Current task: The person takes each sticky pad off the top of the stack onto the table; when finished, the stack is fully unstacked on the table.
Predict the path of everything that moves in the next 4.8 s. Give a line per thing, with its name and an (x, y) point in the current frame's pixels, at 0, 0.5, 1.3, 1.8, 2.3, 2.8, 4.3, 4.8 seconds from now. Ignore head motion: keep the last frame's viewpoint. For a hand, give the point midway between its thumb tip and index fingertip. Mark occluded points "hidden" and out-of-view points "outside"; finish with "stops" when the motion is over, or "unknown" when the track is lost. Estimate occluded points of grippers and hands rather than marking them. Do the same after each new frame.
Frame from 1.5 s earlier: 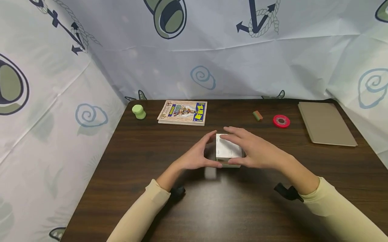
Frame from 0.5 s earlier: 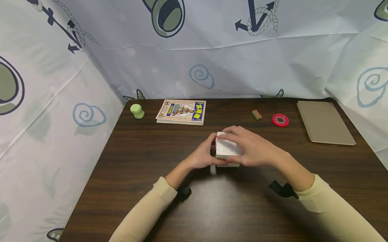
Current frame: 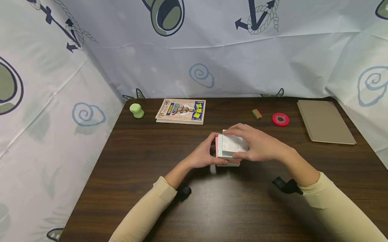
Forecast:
white printed sticky pad: (235, 141) (254, 132) stops
pale green printed sticky pad: (227, 152) (227, 152) (227, 152) (227, 152) (230, 145) (251, 137) (279, 142) (279, 142)
right hand: (223, 145) (242, 132) (242, 132) (220, 147) (218, 150) (240, 140) (254, 135) (220, 151)

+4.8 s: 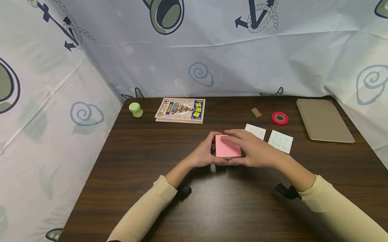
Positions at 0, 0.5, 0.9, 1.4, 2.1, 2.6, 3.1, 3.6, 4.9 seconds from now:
pink sticky pad: (228, 147) (228, 146) (242, 142) (297, 144) (308, 151) stops
cream printed sticky pad: hidden hidden (228, 147) (228, 147) (228, 147) (228, 147) (228, 147) (229, 147) (231, 123)
right hand: (221, 150) (219, 150) (233, 146) (285, 147) (297, 154) (286, 148) (230, 153) (219, 152) (222, 126)

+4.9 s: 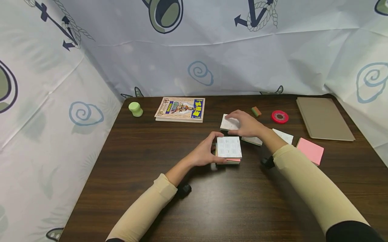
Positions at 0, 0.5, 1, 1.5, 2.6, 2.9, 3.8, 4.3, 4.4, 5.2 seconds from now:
pale blue printed sticky pad: (229, 147) (229, 147) (229, 147) (229, 148) (243, 147) (259, 148) (254, 158) stops
pink sticky pad: hidden hidden hidden hidden (228, 150) (228, 150) (228, 150) (228, 150) (229, 150) (241, 147)
right hand: (222, 125) (220, 127) (224, 123) (221, 148) (232, 150) (247, 151) (242, 160) (224, 152) (220, 153) (231, 152)

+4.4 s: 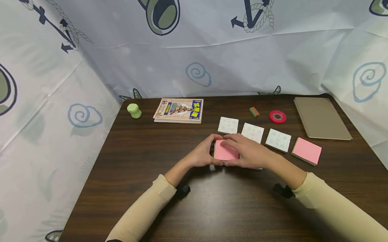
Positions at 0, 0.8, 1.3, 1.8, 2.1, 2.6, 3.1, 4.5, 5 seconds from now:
pink sticky pad: (227, 151) (239, 148) (277, 158) (277, 163) stops
yellow sticky pad: hidden (225, 152) (225, 152) (225, 152) (225, 152) (225, 152) (226, 152) (297, 161) (305, 172)
right hand: (218, 154) (229, 152) (264, 163) (265, 168) (265, 167) (254, 153) (219, 155) (285, 166) (294, 177)

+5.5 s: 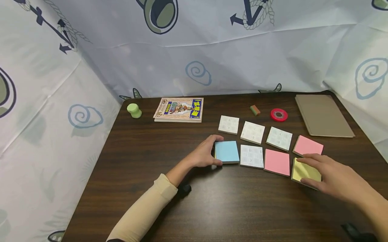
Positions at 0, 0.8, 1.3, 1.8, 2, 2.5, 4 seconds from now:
blue sticky pad: (227, 151) (227, 152) (227, 153) (242, 144) (246, 129) (239, 108) (234, 110)
right hand: (291, 172) (220, 156) (217, 155) (232, 148) (236, 132) (232, 110) (225, 113)

